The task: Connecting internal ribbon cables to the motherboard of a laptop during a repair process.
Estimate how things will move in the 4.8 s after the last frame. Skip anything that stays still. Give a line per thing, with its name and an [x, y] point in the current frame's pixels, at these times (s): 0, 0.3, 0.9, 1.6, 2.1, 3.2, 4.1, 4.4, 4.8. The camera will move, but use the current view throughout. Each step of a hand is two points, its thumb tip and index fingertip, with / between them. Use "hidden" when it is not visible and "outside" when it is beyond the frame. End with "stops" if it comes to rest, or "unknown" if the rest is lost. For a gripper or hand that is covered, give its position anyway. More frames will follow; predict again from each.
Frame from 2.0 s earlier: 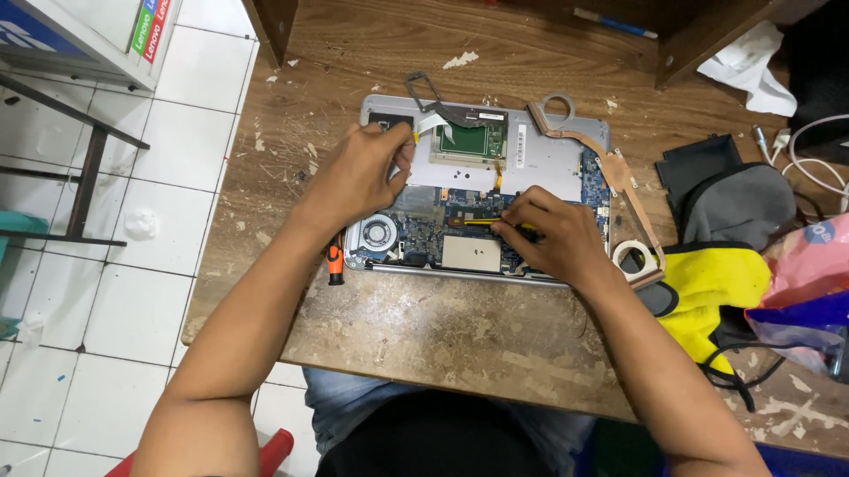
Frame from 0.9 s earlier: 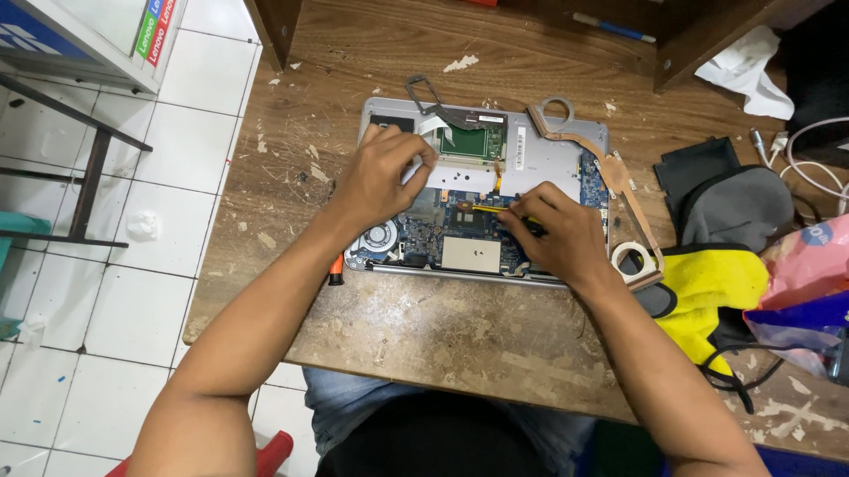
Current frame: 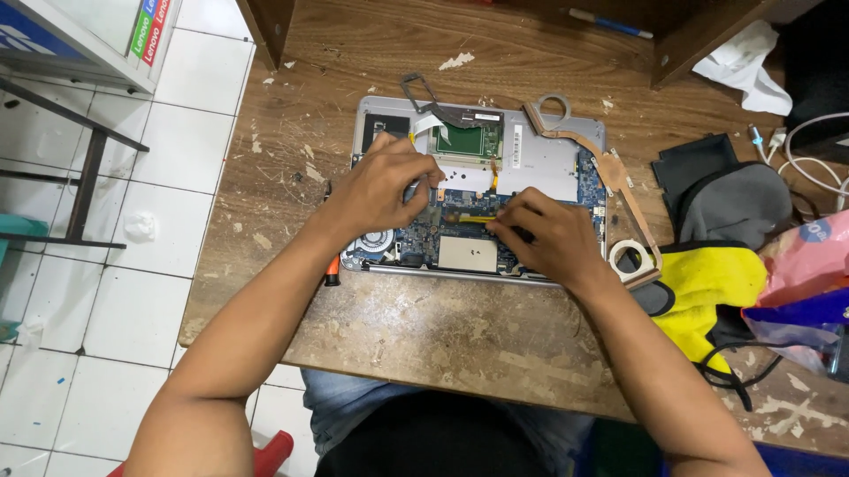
thin yellow and black hand tool: [480, 220] [479, 210] [506, 224] [497, 206] [485, 208] [490, 213] [487, 219] [500, 216] [497, 216]
left hand: [424, 187]/[428, 190] [423, 188]/[427, 193] [425, 189]/[426, 198] [427, 192]/[430, 200] stops
right hand: [493, 220]/[503, 226] [493, 209]/[502, 221] [517, 221]/[533, 231] [510, 205]/[523, 216] [497, 206]/[507, 218] [504, 212]/[517, 223] [496, 221]/[510, 228] [511, 216]/[525, 223] [509, 214]/[524, 222]

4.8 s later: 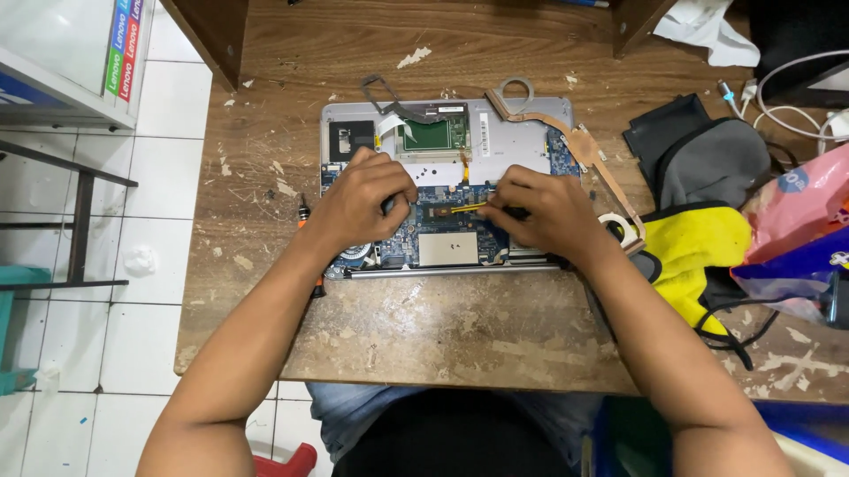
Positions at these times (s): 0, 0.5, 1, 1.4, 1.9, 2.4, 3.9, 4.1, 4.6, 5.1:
thin yellow and black hand tool: [471, 208] [473, 209] [471, 202] [466, 211] [478, 206] [480, 199] [454, 209] [456, 208] [456, 224] [456, 213]
right hand: [483, 204]/[499, 210] [485, 205]/[502, 212] [482, 199]/[497, 207] [478, 207]/[493, 214] [489, 203]/[504, 208] [492, 197]/[506, 203] [466, 210]/[478, 217] [468, 210]/[480, 216] [468, 224]/[479, 227] [469, 213]/[480, 218]

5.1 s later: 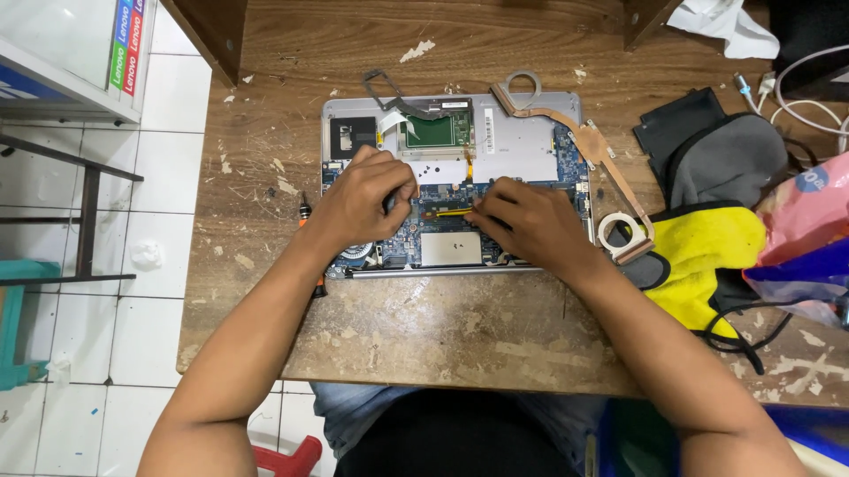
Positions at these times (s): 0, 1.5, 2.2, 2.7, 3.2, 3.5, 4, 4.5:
right hand: [471, 212]/[483, 217] [486, 212]/[502, 217] [486, 209]/[499, 215] [484, 214]/[499, 222] [476, 216]/[487, 223] [470, 208]/[480, 215] stops

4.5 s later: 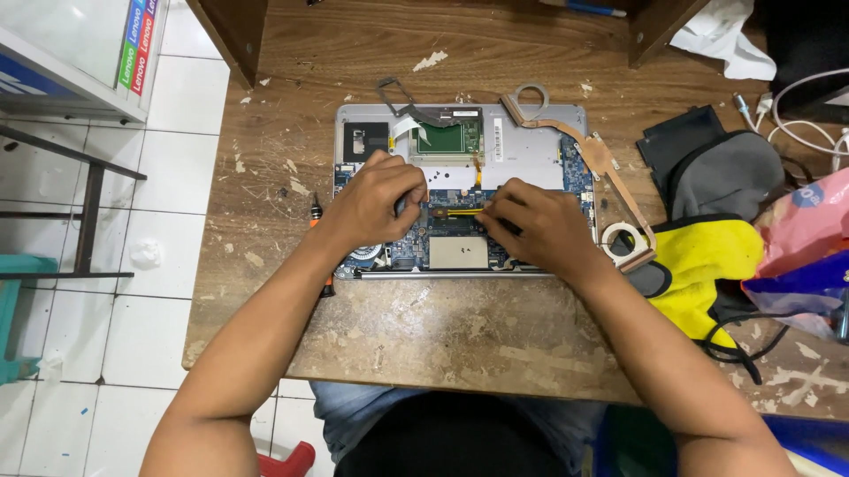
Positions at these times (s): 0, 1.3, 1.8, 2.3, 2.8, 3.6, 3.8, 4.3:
thin yellow and black hand tool: [468, 212] [484, 209] [489, 208] [482, 209] [479, 208] [485, 205] [487, 207] [487, 212]
left hand: [413, 201]/[412, 207] [416, 204]/[416, 209] [417, 215]/[420, 218] [423, 214]/[423, 216] stops
right hand: [482, 211]/[493, 220] [494, 209]/[511, 219] [499, 209]/[515, 212] [497, 211]/[511, 217] [497, 209]/[510, 220] [499, 202]/[515, 212] [499, 201]/[515, 211] [498, 209]/[515, 214]

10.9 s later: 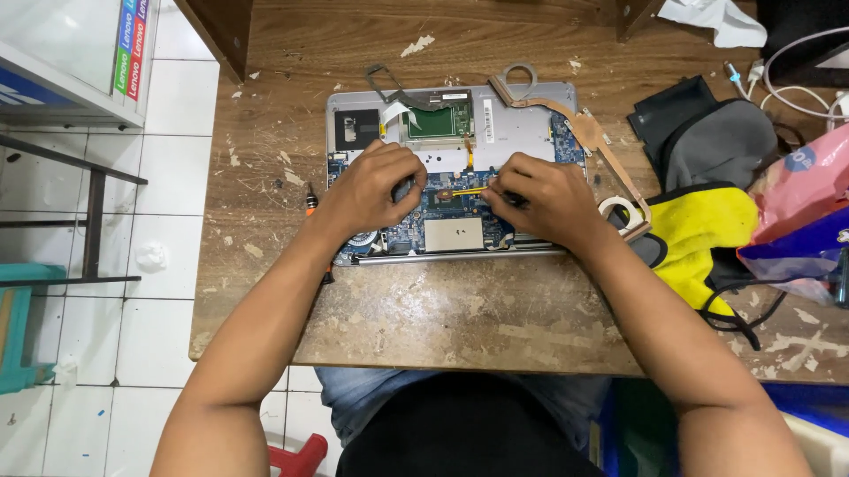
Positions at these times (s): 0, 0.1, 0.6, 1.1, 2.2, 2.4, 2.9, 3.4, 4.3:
left hand: [420, 188]/[418, 190] [418, 188]/[417, 190] [420, 186]/[419, 188] [421, 187]/[418, 189] [422, 170]/[419, 173] [422, 86]/[411, 52] [454, 19]/outside [457, 9]/outside [424, 182]/[423, 179]

